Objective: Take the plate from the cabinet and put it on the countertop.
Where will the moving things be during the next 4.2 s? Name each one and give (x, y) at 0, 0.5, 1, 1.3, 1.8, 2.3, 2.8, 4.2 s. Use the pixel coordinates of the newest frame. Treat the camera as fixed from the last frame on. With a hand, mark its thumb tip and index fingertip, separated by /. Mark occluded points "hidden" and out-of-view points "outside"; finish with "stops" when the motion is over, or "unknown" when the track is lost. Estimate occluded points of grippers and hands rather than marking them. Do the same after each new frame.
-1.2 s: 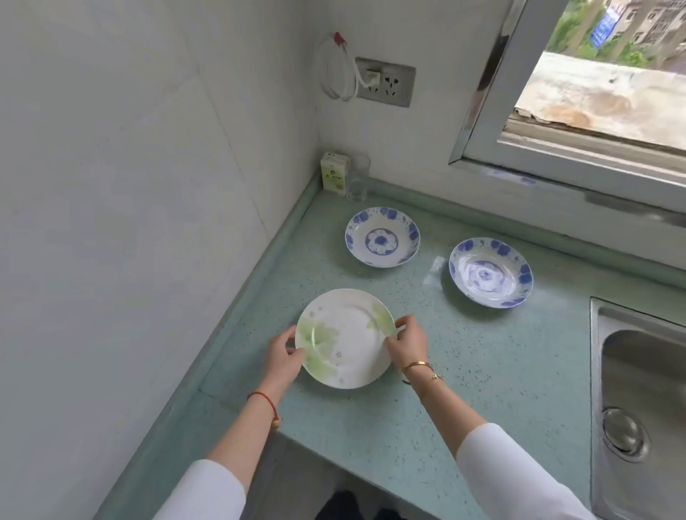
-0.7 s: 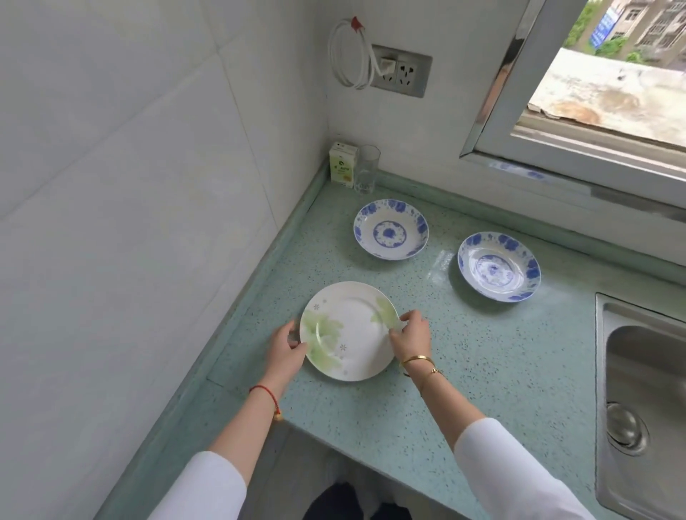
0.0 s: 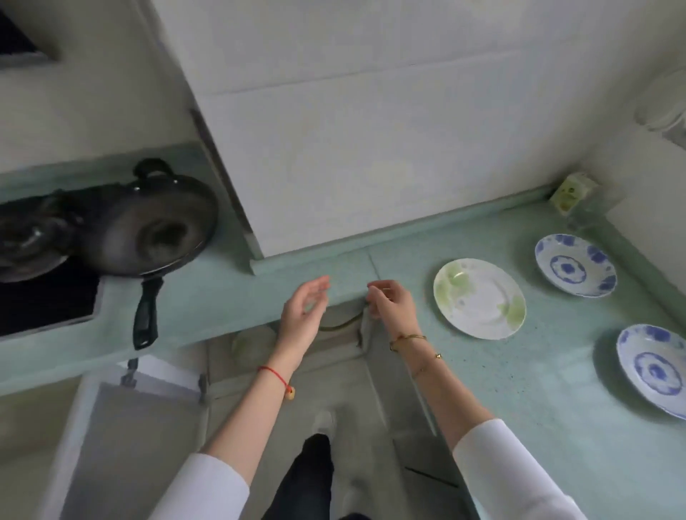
white plate with green leaf pattern: hidden (253, 347) (253, 347) (253, 347) (253, 347) (255, 347) (250, 368) (485, 445)
left hand: (327, 298)/(329, 283) (143, 435)/(146, 411) (175, 401)/(175, 385) (215, 379)/(213, 368) (232, 359)/(226, 350) (239, 363)/(237, 349) (228, 386)/(222, 366) (417, 419)/(440, 367)
right hand: (373, 293)/(369, 291) (226, 390)/(224, 390) (238, 373)/(237, 369) (261, 365)/(260, 362) (273, 346)/(276, 341) (276, 347)/(277, 342) (274, 369)/(276, 361) (547, 515)/(565, 512)

